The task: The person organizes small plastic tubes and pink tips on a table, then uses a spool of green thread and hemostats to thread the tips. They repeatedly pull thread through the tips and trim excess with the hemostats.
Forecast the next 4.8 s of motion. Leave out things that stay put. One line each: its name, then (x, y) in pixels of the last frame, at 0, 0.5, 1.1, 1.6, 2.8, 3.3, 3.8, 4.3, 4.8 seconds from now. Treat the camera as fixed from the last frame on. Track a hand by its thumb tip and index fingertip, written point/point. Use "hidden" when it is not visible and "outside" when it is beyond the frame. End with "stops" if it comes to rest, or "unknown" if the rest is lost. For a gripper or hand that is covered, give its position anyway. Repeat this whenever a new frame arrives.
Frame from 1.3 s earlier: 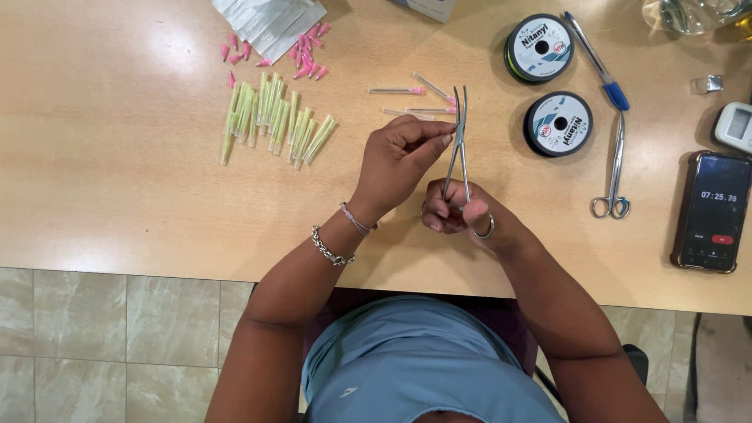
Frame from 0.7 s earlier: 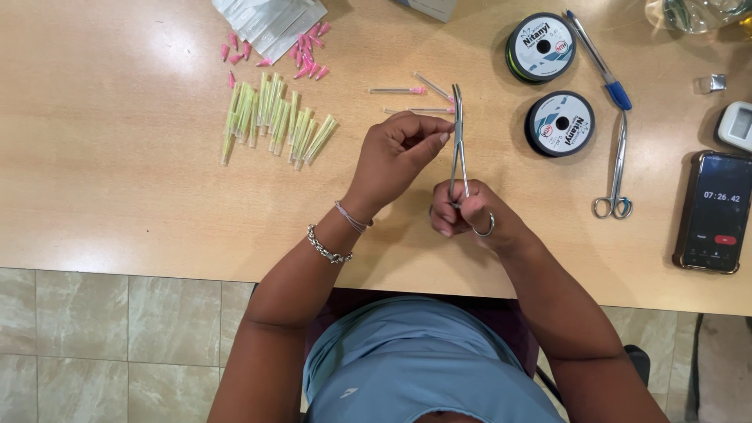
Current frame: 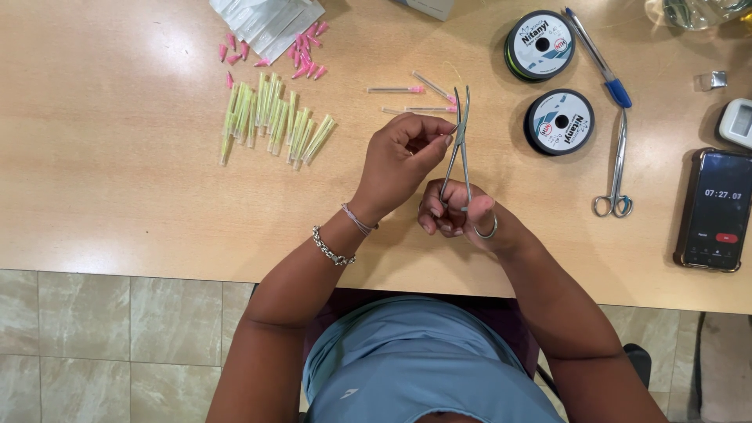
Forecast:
curved steel hemostat: (459, 159) (458, 155) (457, 157) (504, 151) (454, 156) (453, 157) (449, 155) stops
thin needle with green thread: (455, 128) (452, 126) (453, 127) (428, 104) (415, 95) (428, 117) stops
left hand: (449, 138)/(450, 128) (443, 135)/(447, 125) (443, 133)/(448, 125) (419, 108)/(427, 98) (403, 104)/(410, 96) (420, 123)/(426, 112) stops
right hand: (496, 201)/(435, 212) (478, 192)/(446, 216) (466, 194)/(445, 216) (459, 209)/(474, 185) (438, 229)/(461, 204) (440, 221)/(465, 201) (438, 213)/(461, 205) stops

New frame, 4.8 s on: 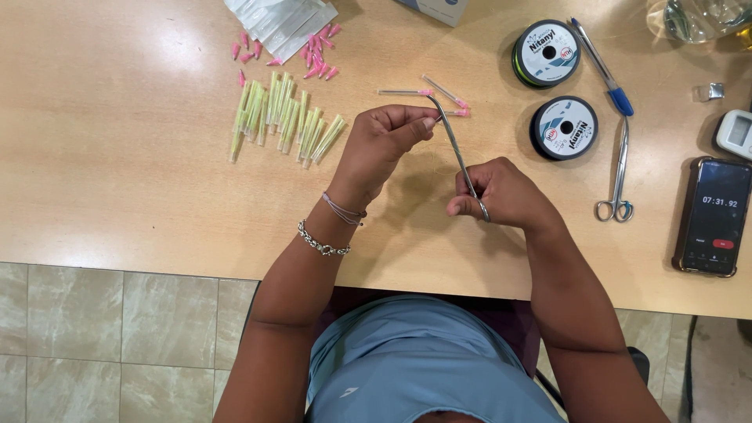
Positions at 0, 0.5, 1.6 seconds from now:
curved steel hemostat: (458, 155) (471, 154) (469, 214)
thin needle with green thread: (438, 119) (436, 104) (459, 128)
left hand: (435, 124)/(438, 113) (426, 112)/(434, 94) (452, 130)/(465, 119)
right hand: (444, 211)/(469, 207) (448, 215)/(463, 201) (503, 243)/(495, 214)

